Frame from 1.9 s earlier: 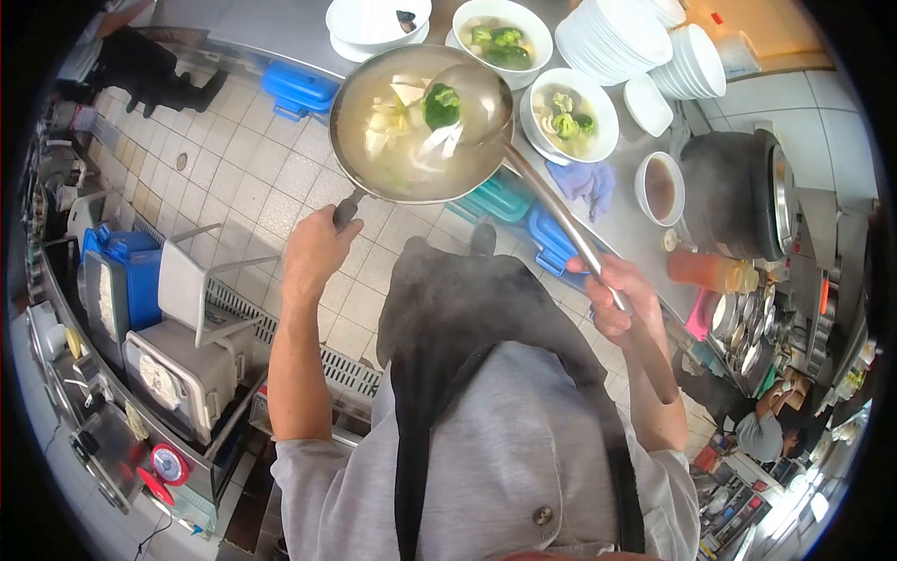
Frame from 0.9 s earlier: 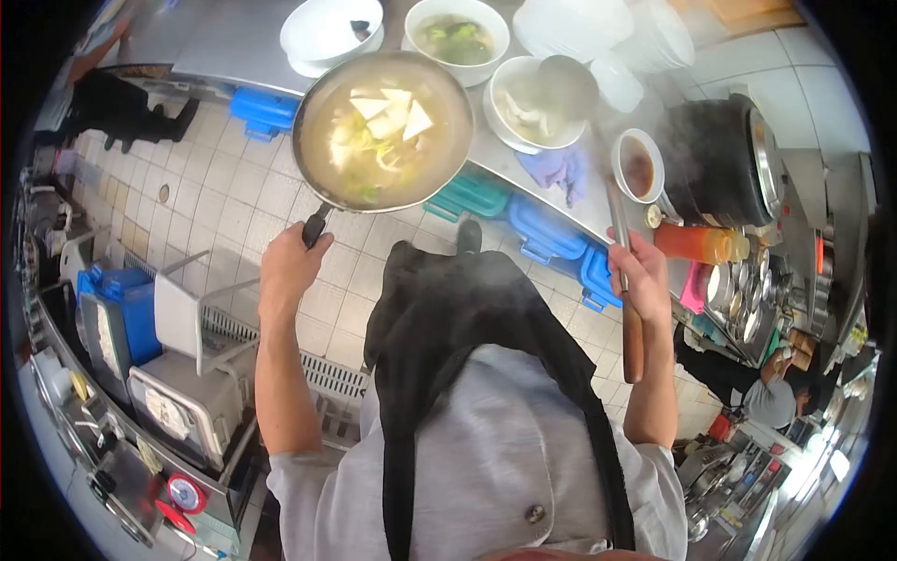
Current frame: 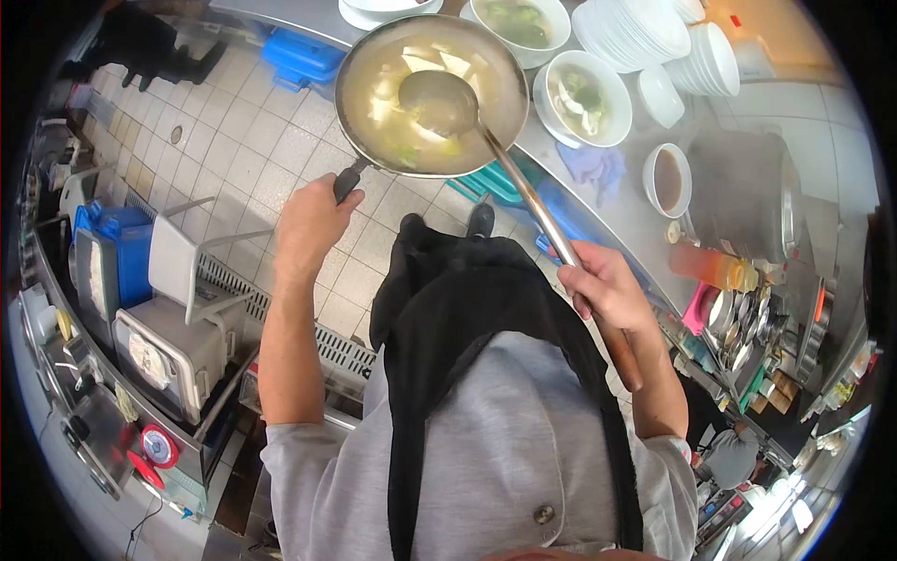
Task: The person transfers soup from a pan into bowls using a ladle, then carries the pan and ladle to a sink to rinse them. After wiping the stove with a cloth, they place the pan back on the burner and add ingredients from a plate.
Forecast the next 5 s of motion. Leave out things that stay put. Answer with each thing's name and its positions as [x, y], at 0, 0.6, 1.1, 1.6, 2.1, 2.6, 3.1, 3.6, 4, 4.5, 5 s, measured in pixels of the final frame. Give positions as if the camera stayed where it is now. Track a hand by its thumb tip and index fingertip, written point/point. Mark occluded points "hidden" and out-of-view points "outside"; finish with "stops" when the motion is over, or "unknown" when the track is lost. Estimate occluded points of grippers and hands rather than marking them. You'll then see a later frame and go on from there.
long metal ladle with wooden handle: [524, 189] [512, 196] [534, 193] [619, 147] [603, 111] [558, 112] [544, 142] [564, 142] [608, 111] [615, 94] [517, 148]
right hand: [560, 267]/[550, 258] [559, 265]/[541, 258] [596, 263]/[564, 261] [673, 211]/[630, 202] [597, 118]/[597, 133] [582, 185]/[574, 169] [564, 188]/[553, 183] [609, 188]/[579, 185] [651, 156]/[612, 146] [615, 148]/[607, 144] [542, 216]/[537, 204]

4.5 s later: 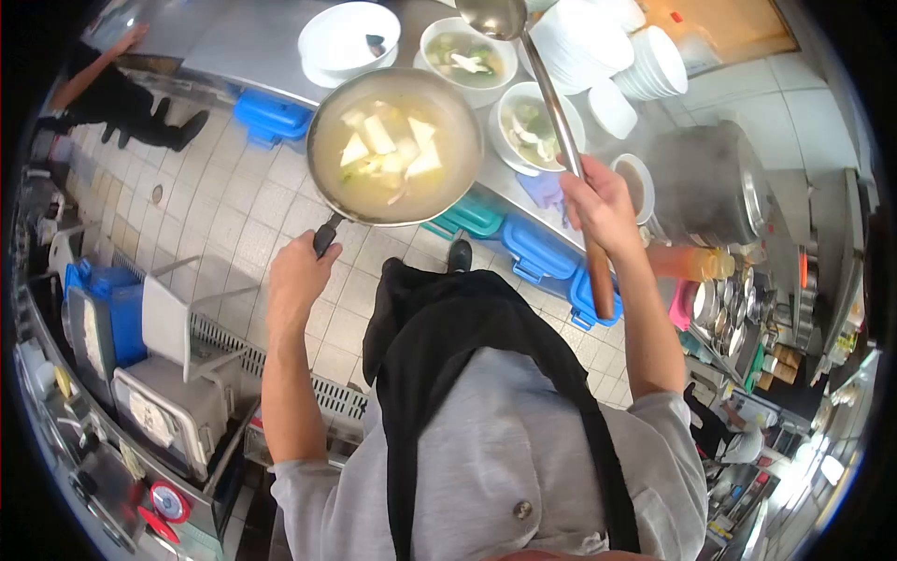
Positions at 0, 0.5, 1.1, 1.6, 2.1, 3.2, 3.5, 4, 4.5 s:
long metal ladle with wooden handle: [558, 123] [476, 188] [460, 211] [468, 238] [505, 195] [539, 174] [563, 123] [568, 128] [512, 211]
right hand: [563, 173]/[557, 170] [506, 247]/[501, 236] [493, 261]/[480, 255] [521, 271]/[497, 280] [564, 239]/[530, 244] [572, 200]/[539, 203] [592, 150]/[554, 146] [567, 174]/[563, 175] [524, 254]/[519, 249]

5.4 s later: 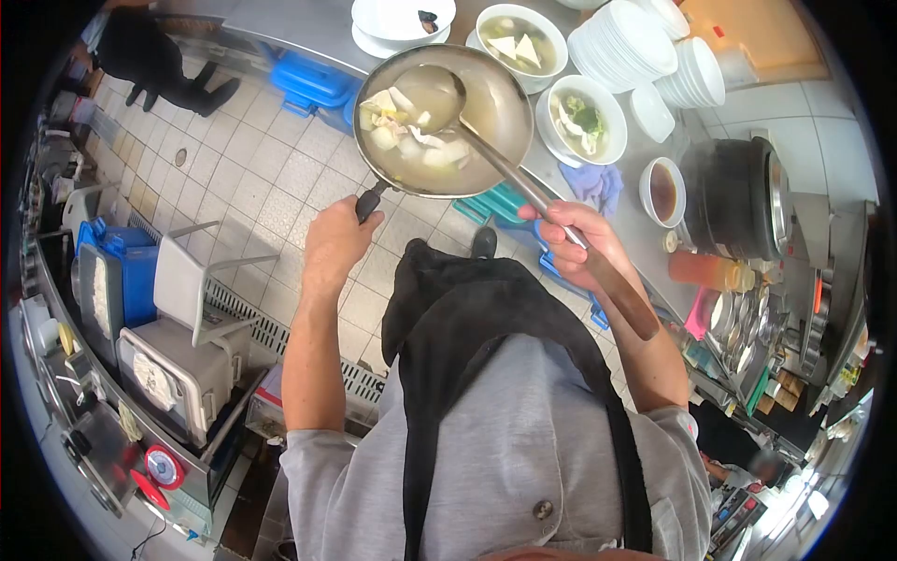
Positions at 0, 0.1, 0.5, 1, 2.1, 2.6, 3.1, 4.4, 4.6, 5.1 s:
long metal ladle with wooden handle: [521, 182] [529, 184] [568, 192] [537, 194] [558, 194] [510, 180] [507, 205] [615, 139] [627, 127] [676, 165]
right hand: [554, 205]/[528, 212] [562, 204]/[533, 212] [576, 227]/[568, 222] [571, 224]/[546, 229] [598, 225]/[569, 229] [528, 218]/[516, 220] [554, 246]/[530, 254] [646, 172]/[614, 169] [648, 147]/[619, 142] [700, 202]/[675, 190]

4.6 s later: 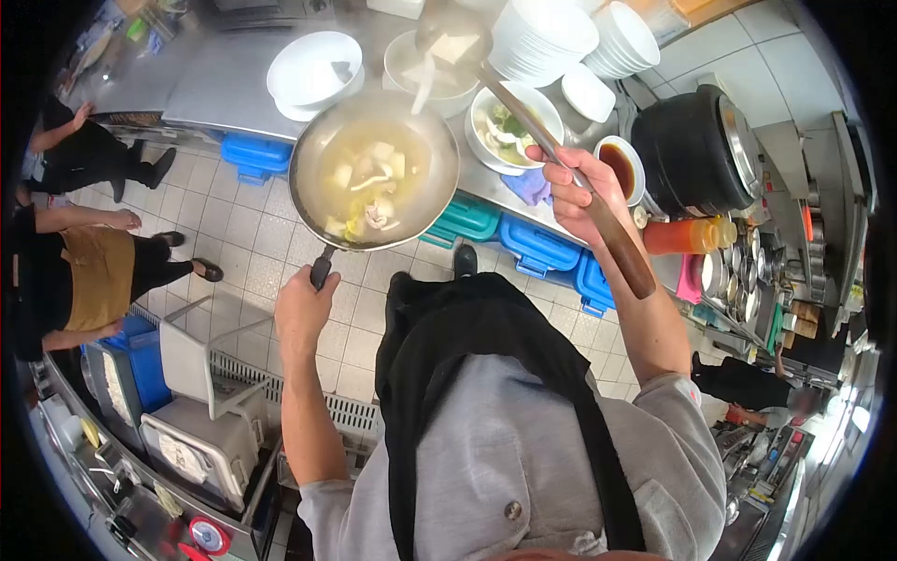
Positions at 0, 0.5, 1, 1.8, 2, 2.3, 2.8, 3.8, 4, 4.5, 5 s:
long metal ladle with wooden handle: [537, 132] [602, 153] [616, 192] [530, 184] [513, 195] [495, 213] [494, 220] [532, 124] [530, 132] [482, 238] [511, 197]
left hand: [335, 273]/[315, 282] [339, 271]/[319, 278] [361, 272]/[340, 285] [361, 274]/[340, 288] [358, 274]/[339, 289] [359, 274]/[339, 285] [351, 276]/[332, 286] [355, 275]/[335, 292] [354, 272]/[335, 291] [355, 270]/[336, 288] [356, 290]/[336, 312]
right hand: [563, 146]/[533, 150] [638, 184]/[607, 180] [636, 240]/[620, 236] [567, 232]/[553, 220] [556, 242]/[545, 238] [532, 256]/[525, 247] [536, 245]/[517, 252] [541, 157]/[536, 161] [557, 191]/[546, 178] [531, 286]/[525, 284] [548, 255]/[535, 242]

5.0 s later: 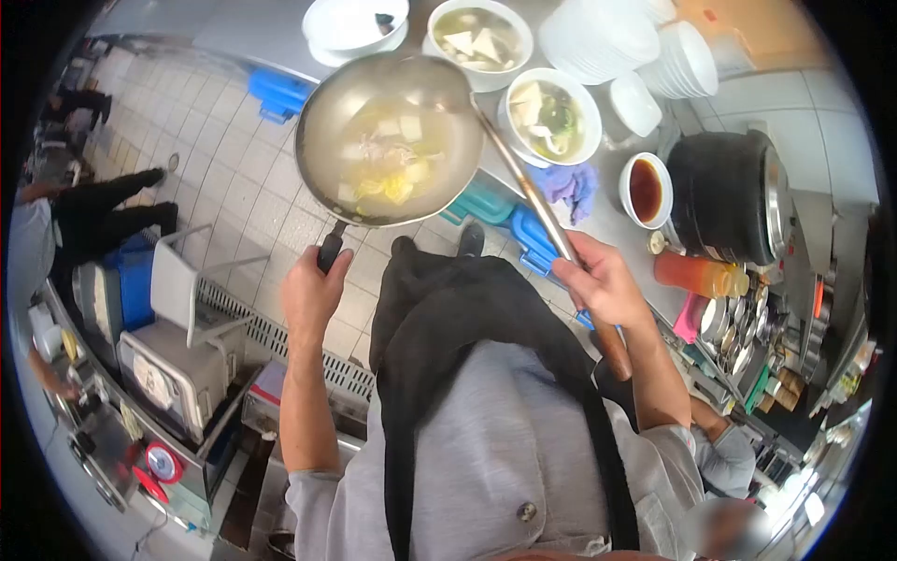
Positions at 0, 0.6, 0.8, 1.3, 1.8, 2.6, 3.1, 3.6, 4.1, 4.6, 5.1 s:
metal wok pan with black handle: [390, 139] [368, 119] [368, 122] [374, 119] [382, 97] [415, 5] outside outside outside outside outside
long metal ladle with wooden handle: [530, 191] [503, 217] [492, 217] [558, 195] [647, 212] [661, 189] [651, 206] [652, 216] [653, 218] [658, 211] [655, 209]
left hand: [348, 251]/[323, 268] [332, 239]/[308, 257] [333, 242]/[309, 258] [329, 238]/[305, 254] [331, 220]/[306, 241] [334, 92]/[285, 129] [346, 36]/[301, 71] [371, 15]/[321, 31] [367, 7]/[316, 16] [348, 3]/[300, 24] [359, 3]/[312, 14]
right hand: [554, 261]/[544, 243] [542, 264]/[524, 262] [548, 258]/[521, 263] [615, 258]/[581, 256] [663, 264]/[640, 254] [663, 265]/[658, 242] [649, 283]/[645, 263] [644, 295]/[643, 270] stops

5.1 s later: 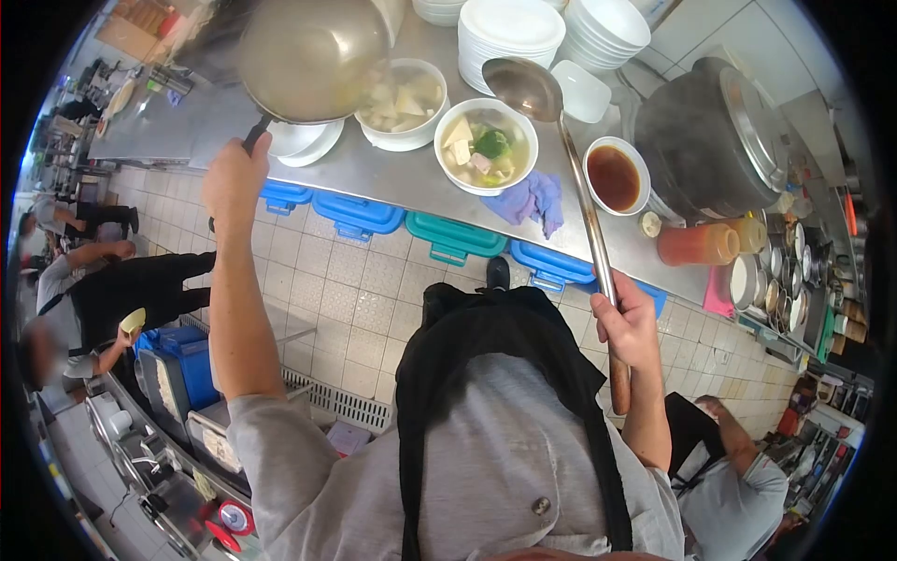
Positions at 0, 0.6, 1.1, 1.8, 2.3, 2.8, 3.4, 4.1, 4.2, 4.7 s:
metal wok pan with black handle: [314, 58] [321, 63] [383, 78] [449, 76] [472, 72] [498, 71] [512, 57] [209, 102] [181, 138] [171, 203]
long metal ladle with wooden handle: [586, 199] [597, 192] [583, 201] [514, 168] [552, 213] [565, 191] [572, 227] [558, 211] [535, 191] [481, 146]
left hand: [266, 133]/[243, 149] [268, 142]/[250, 167] [309, 161]/[287, 178] [353, 144]/[321, 151] [371, 146]/[341, 148] [382, 146]/[351, 143] [389, 129]/[358, 128] [213, 235]/[207, 253] [206, 268]/[214, 284] [213, 316]/[224, 325]
right hand: [594, 294]/[593, 268] [602, 290]/[599, 265] [588, 293]/[586, 265] [559, 257]/[559, 217] [596, 291]/[600, 258] [584, 279]/[594, 246] [606, 311]/[614, 280] [585, 301]/[593, 271] [565, 282]/[571, 252] [503, 236]/[515, 207]

